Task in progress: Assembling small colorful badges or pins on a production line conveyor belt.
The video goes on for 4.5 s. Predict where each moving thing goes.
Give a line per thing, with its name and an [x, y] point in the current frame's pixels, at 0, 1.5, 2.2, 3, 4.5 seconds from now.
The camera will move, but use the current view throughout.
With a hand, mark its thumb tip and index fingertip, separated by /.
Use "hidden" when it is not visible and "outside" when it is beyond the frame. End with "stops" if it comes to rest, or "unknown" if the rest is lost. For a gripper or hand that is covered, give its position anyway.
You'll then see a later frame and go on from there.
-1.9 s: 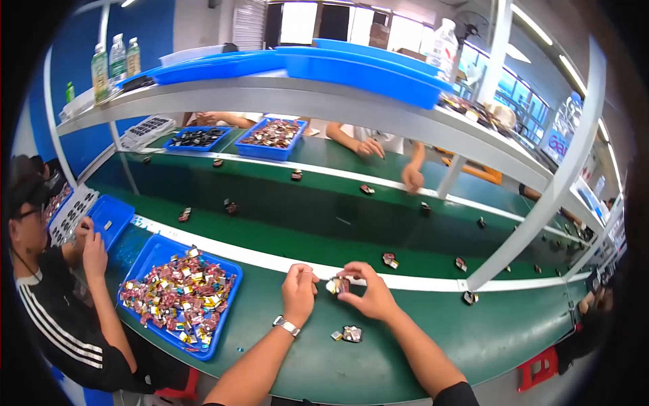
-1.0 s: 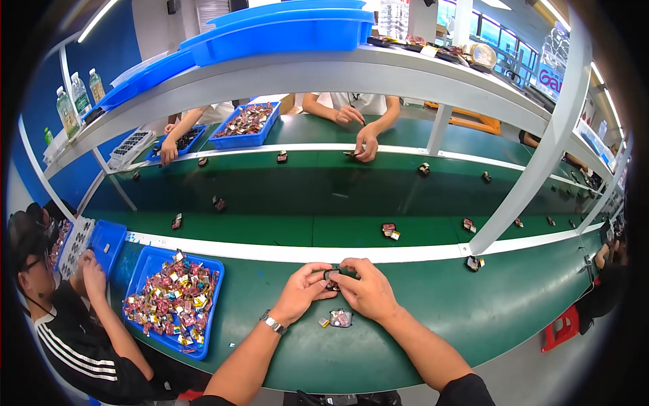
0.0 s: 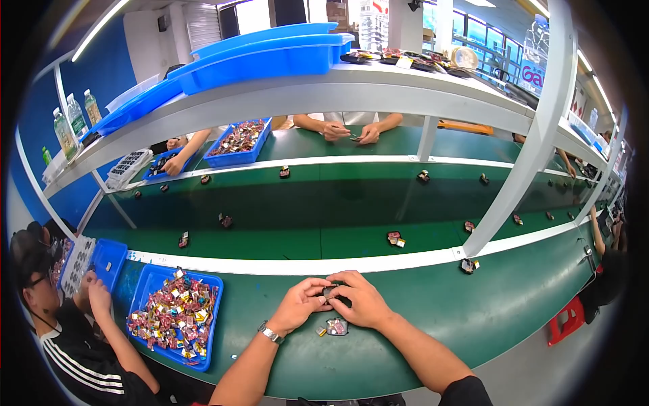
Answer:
small black casing with red circuit board: [331, 293] [340, 291] [334, 288] [327, 291] [336, 234]
left hand: [325, 300]/[330, 284] [319, 292]/[324, 284] [319, 289]/[322, 281] [320, 291]/[324, 282] [304, 276]/[305, 271]
right hand: [334, 301]/[333, 295] [329, 299]/[325, 291] [330, 298]/[326, 288] [332, 295]/[329, 287] [346, 237]/[351, 221]

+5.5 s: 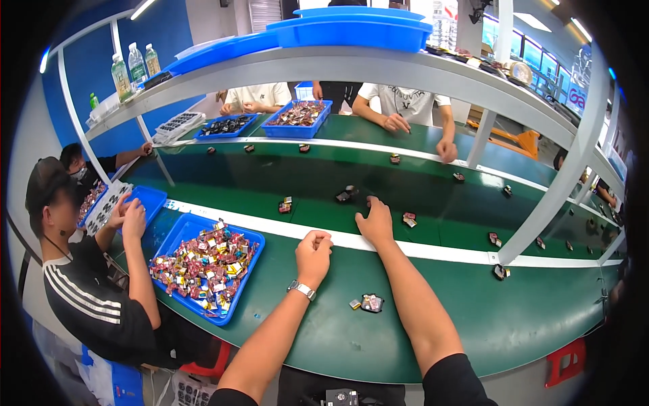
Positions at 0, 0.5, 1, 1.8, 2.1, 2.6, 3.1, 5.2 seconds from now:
small black casing with red circuit board: [346, 195] [354, 214] [364, 238] [364, 260] [363, 269] stops
left hand: [326, 236]/[328, 237] [321, 239]/[323, 240] [322, 235]/[326, 237] [357, 259]/[360, 251] [360, 264]/[366, 252] [355, 268]/[361, 258] [357, 269]/[362, 264] [361, 277]/[371, 264]
right hand: [357, 215]/[367, 198] [339, 203]/[361, 191] [362, 253]/[362, 218] [372, 264]/[371, 252] [374, 265]/[370, 256] [373, 266]/[370, 257] [370, 287]/[360, 275] [367, 284]/[364, 278]

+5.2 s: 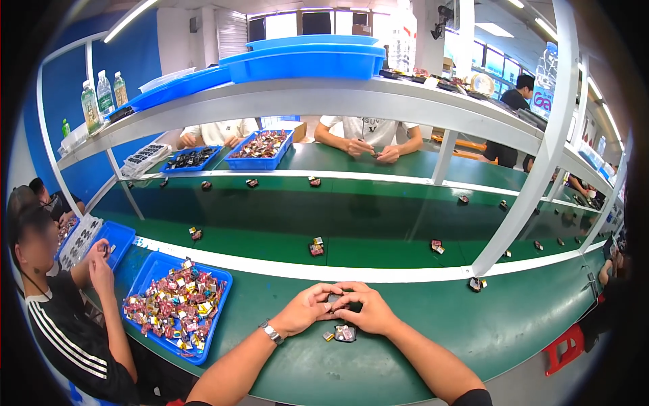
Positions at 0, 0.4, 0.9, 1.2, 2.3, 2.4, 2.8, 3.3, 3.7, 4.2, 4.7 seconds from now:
small black casing with red circuit board: [334, 300] [336, 297] [341, 298] [342, 296] [355, 289] [353, 289] [343, 288] [339, 290] stops

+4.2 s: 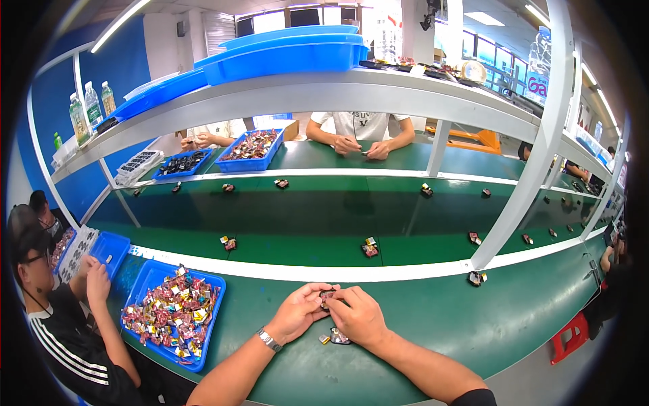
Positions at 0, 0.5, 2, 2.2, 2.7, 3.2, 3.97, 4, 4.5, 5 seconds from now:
small black casing with red circuit board: [327, 298] [326, 298] [357, 250] stops
small black casing with red circuit board: [370, 248] [370, 248] [370, 248] [397, 249] [366, 296] [332, 309] [336, 306] [336, 305] [334, 309] [341, 309]
left hand: [322, 300]/[330, 287] [322, 299]/[330, 288] [321, 294]/[330, 288] [325, 299]/[333, 295] [322, 294]/[331, 292] [327, 301]/[338, 291] [329, 304]/[339, 295] stops
right hand: [333, 305]/[333, 302] [332, 303]/[333, 300] [392, 258]/[410, 244] [396, 254]/[409, 243] [370, 294]/[375, 273] [342, 314]/[339, 301] [342, 313]/[343, 307] [342, 314]/[342, 307] stops

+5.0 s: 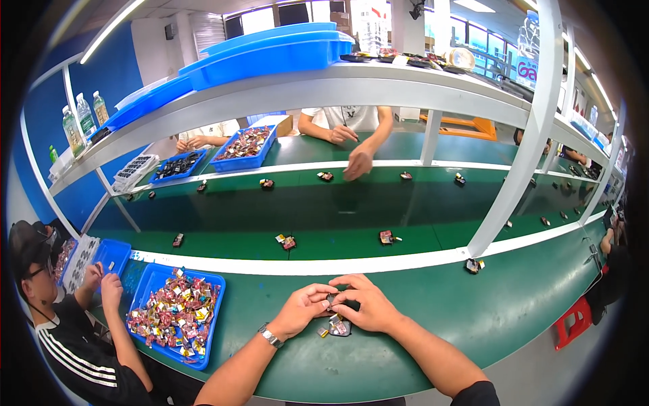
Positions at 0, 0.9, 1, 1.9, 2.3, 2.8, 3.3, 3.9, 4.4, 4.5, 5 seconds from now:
small black casing with red circuit board: [332, 301] [334, 295] [334, 295] [336, 296] [333, 297] [334, 297] [334, 296] [336, 298] [343, 274] [370, 249] [391, 245]
small black casing with red circuit board: [288, 243] [288, 243] [288, 243] [288, 243] [288, 243] [288, 243] [288, 243] [288, 243] [288, 243] [288, 243] [350, 241]
left hand: [327, 302]/[335, 292] [323, 297]/[327, 288] [323, 297]/[327, 287] [319, 296]/[324, 285] [322, 296]/[327, 285] [324, 297]/[330, 286] [323, 297]/[330, 286] [327, 299]/[332, 287] [319, 289]/[321, 275] stops
right hand: [338, 308]/[336, 302] [330, 306]/[326, 298] [331, 305]/[328, 296] [335, 305]/[332, 296] [335, 302]/[332, 294] [337, 302]/[335, 293] [337, 302]/[335, 294] [340, 302]/[336, 294] [344, 276]/[343, 262] [368, 250]/[370, 239] [357, 247]/[368, 232]

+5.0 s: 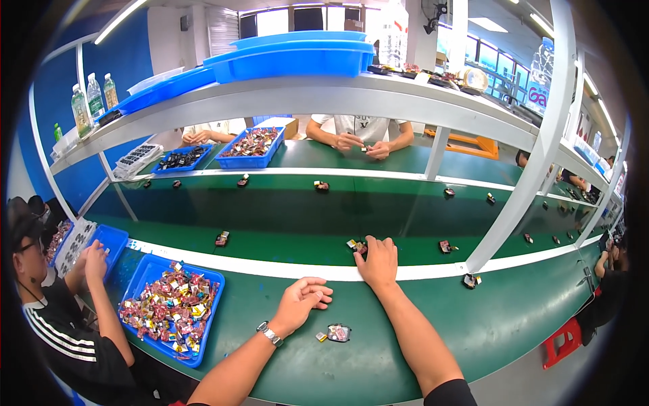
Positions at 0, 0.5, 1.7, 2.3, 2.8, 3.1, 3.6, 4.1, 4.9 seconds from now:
small black casing with red circuit board: [400, 254] [435, 249] stops
small black casing with red circuit board: [360, 248] [345, 322] [347, 306] [350, 304] [346, 311] [351, 309] [358, 307] [363, 307] [364, 307]
left hand: [320, 293]/[325, 282] [322, 296]/[336, 304] [326, 300]/[334, 290] [328, 304]/[336, 291] [329, 310]/[338, 293] [331, 308]/[339, 296] [327, 303]/[336, 295] stops
right hand: [358, 255]/[370, 241] [346, 318]/[343, 294] [341, 309]/[337, 300] [339, 311]/[337, 304] [340, 308]/[337, 303] [339, 312]/[338, 307] [336, 312]/[335, 307] [333, 312]/[331, 305] [333, 312]/[331, 302]

